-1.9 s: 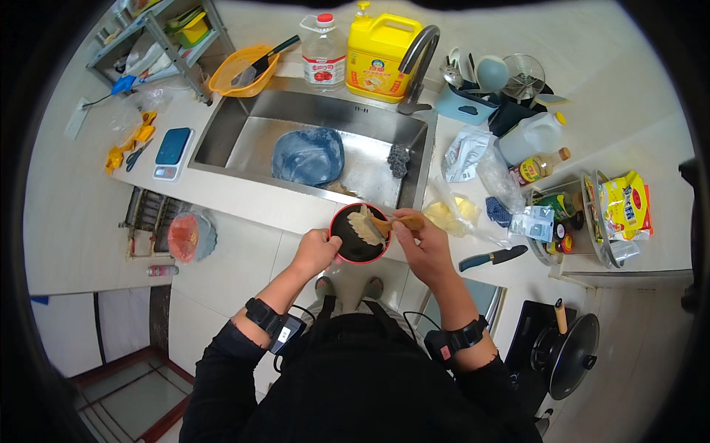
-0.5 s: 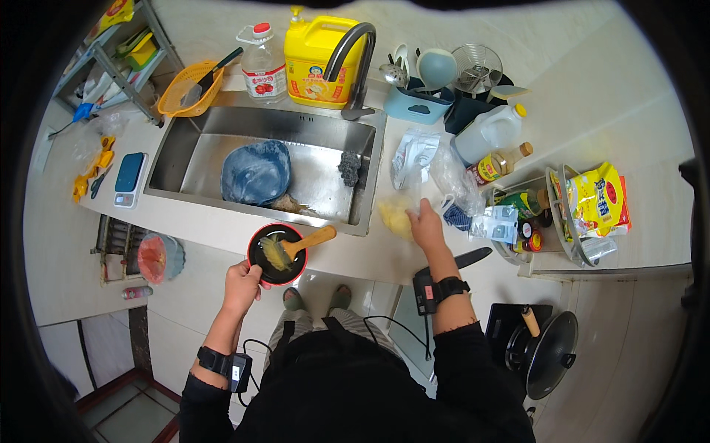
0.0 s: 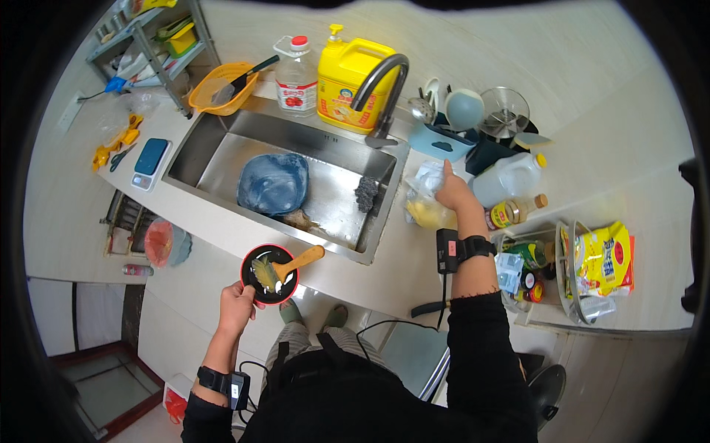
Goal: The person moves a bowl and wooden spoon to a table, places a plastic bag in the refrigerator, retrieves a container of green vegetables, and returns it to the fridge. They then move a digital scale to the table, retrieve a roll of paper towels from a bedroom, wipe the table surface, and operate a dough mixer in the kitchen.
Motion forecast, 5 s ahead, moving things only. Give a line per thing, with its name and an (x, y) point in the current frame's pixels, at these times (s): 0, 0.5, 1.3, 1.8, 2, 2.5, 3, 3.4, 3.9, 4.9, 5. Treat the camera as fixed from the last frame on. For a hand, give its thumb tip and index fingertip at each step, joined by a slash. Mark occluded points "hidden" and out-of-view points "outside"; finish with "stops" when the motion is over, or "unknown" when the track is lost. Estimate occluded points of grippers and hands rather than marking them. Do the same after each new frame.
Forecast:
red and black bowl: (270, 275) (219, 274) (101, 337) (81, 349) (72, 346) (53, 328) (43, 313) (44, 331) hidden hidden hidden
wooden-handled brush: (290, 266) (231, 264) (98, 326) (77, 339) (69, 337) (50, 320) (41, 307) (41, 326) hidden hidden hidden
clear plastic bag of yellow food: (428, 210) (430, 219) (140, 269) (84, 283) (71, 293) (52, 300) (43, 283) (42, 300) (44, 325) hidden hidden
silver foil packet: (427, 178) (433, 196) (151, 246) (99, 272) (85, 288) (62, 291) (52, 279) (51, 297) (53, 324) hidden hidden
left hand: (251, 287)/(259, 291) (222, 287)/(231, 291) (117, 348)/(123, 348) (98, 361)/(101, 358) (88, 357)/(91, 353) (65, 336)/(67, 334) (52, 320)/(53, 317) (52, 335)/(53, 332) (57, 366)/(57, 362) (72, 402)/(72, 399) (74, 404)/(74, 401)
right hand: (442, 190)/(448, 159) (435, 194)/(444, 195) (124, 245)/(134, 240) (80, 274)/(82, 268) (70, 287)/(71, 283) (50, 292)/(52, 287) (42, 278)/(44, 275) (42, 296)/(43, 294) (44, 323)/(45, 321) unknown

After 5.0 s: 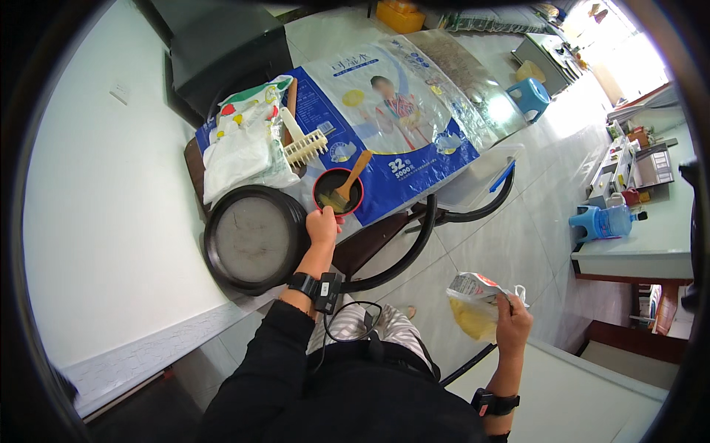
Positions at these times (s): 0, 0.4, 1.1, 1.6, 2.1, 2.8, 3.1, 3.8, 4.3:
red and black bowl: (338, 192) (340, 189) (317, 202) stops
clear plastic bag of yellow food: (475, 317) (509, 291) (580, 261) (613, 209) (596, 116) (498, 12) outside outside outside
silver foil packet: (475, 287) (504, 263) (579, 242) (612, 194) (591, 103) (479, 7) outside outside outside
left hand: (328, 208)/(336, 216) (328, 206)/(337, 210) (568, 226)/(566, 214) (608, 200)/(614, 192) (587, 111)/(588, 104) (477, 6)/(475, 8) outside outside outside
right hand: (500, 298)/(501, 298) (528, 271)/(529, 271) (590, 242)/(590, 247) (613, 196)/(615, 198) (591, 106)/(591, 106) (494, 5)/outside outside outside outside

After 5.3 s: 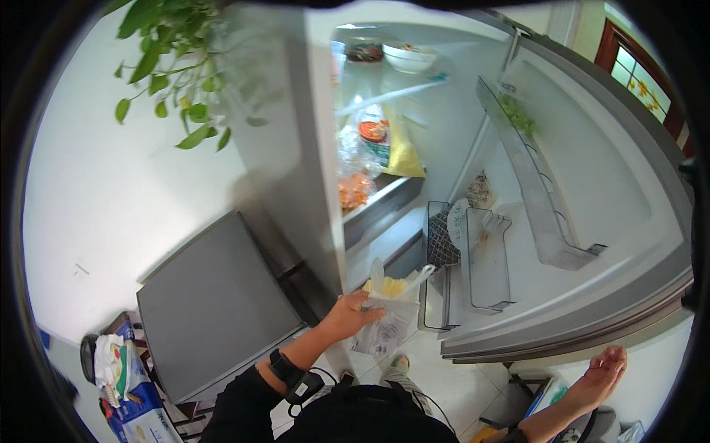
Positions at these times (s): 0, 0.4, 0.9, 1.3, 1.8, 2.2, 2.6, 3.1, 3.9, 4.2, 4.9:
clear plastic bag of yellow food: (388, 287) (412, 235) (458, 244) (499, 287) (493, 295) (542, 311) (581, 243) (568, 256) (567, 250) stops
silver foil packet: (384, 327) (421, 271) (457, 268) (483, 303) (494, 320) (491, 292) (506, 276) (526, 275) (521, 283) stops
upper refrigerator door: (566, 210) (569, 212) (567, 226) (581, 229) stops
clear container of chopped green vegetables: (517, 115) (517, 115) (517, 115) (517, 115) (517, 115) (517, 115) (517, 115) (517, 115) (517, 115) (517, 115) (551, 121)
left hand: (381, 314)/(380, 303) (409, 261)/(407, 256) (442, 262)/(442, 255) (475, 297)/(477, 291) (490, 320)/(503, 311) (480, 287)/(483, 283) (493, 267)/(491, 268) (518, 271)/(520, 267) (513, 271)/(515, 264) (536, 120)/(538, 105) (547, 108)/(551, 108)
right hand: (622, 370)/(618, 347) (623, 336)/(620, 323) (624, 315)/(622, 312) (505, 311)/(512, 287) (481, 317)/(488, 303) (564, 318)/(557, 306) (582, 262)/(592, 249) (567, 274)/(577, 259) (566, 283)/(572, 270) stops

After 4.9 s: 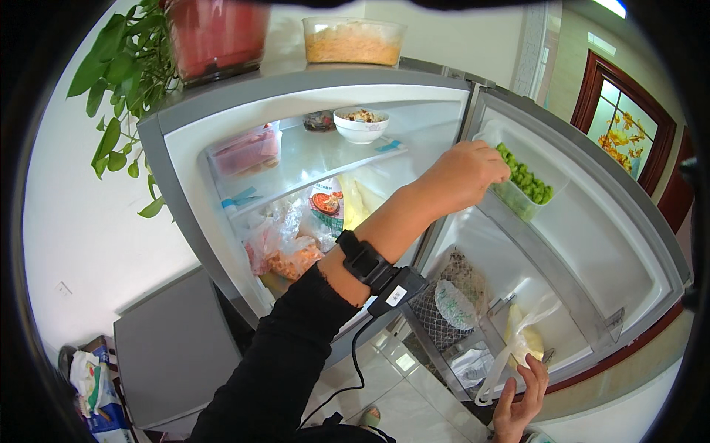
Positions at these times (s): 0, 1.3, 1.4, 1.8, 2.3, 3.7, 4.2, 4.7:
upper refrigerator door: (555, 255) (542, 256) (539, 254) (527, 282) outside hidden hidden hidden
clear container of chopped green vegetables: (521, 181) (298, 412) (288, 423) outside hidden hidden hidden hidden
left hand: (495, 180)/(501, 179) (297, 437)/(287, 405) outside/(278, 419) outside unknown
right hand: (512, 384)/(521, 370) (446, 398)/(458, 386) (446, 401)/(455, 391) (386, 420)/(392, 402) outside/(313, 442) unknown

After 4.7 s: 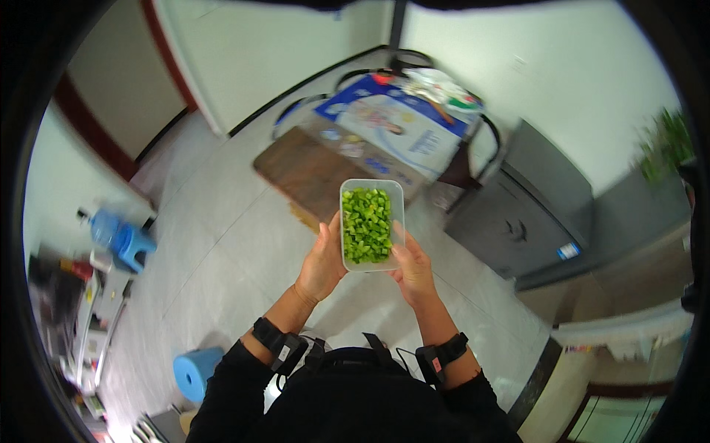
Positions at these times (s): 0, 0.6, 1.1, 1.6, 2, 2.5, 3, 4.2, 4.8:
upper refrigerator door: (621, 277) (621, 277) (621, 277) (677, 251) (680, 273) (686, 297) hidden (669, 259) hidden
clear container of chopped green vegetables: (372, 225) (559, 250) (617, 237) (642, 232) (665, 243) (686, 280) (677, 281) hidden hidden
left hand: (322, 224)/(351, 210) (549, 260)/(549, 234) (612, 235)/(609, 228) (641, 229)/(634, 223) (663, 232)/(660, 234) (693, 268)/(689, 270) (685, 268)/(680, 266) (544, 229)/(538, 231) (364, 378)/(366, 395)
right hand: (393, 247)/(391, 224) (562, 271)/(560, 262) (630, 265)/(630, 264) (628, 261)/(632, 260) (674, 293)/(681, 296) (663, 317)/(673, 323) (665, 309)/(675, 309) (624, 237)/(624, 234) (431, 221)/(452, 214)

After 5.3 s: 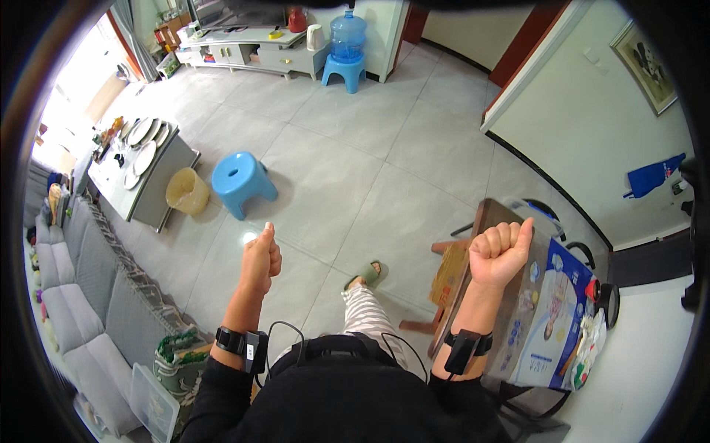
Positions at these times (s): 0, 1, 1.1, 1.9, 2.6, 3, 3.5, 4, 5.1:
left hand: (267, 224)/(261, 250) (476, 62)/(472, 60) (485, 66)/(481, 63) (598, 130)/(591, 126) (631, 201)/(630, 201) (642, 241)/(643, 237) (653, 309)/(652, 301) (638, 359)/(640, 355) (630, 405)/(627, 407)
right hand: (529, 220)/(511, 249) (578, 138)/(575, 140) (579, 140)/(576, 144) (629, 186)/(623, 184) (645, 238)/(644, 241) (650, 268)/(651, 271) (650, 322)/(648, 316) (636, 364)/(638, 357) (631, 410)/(630, 407)

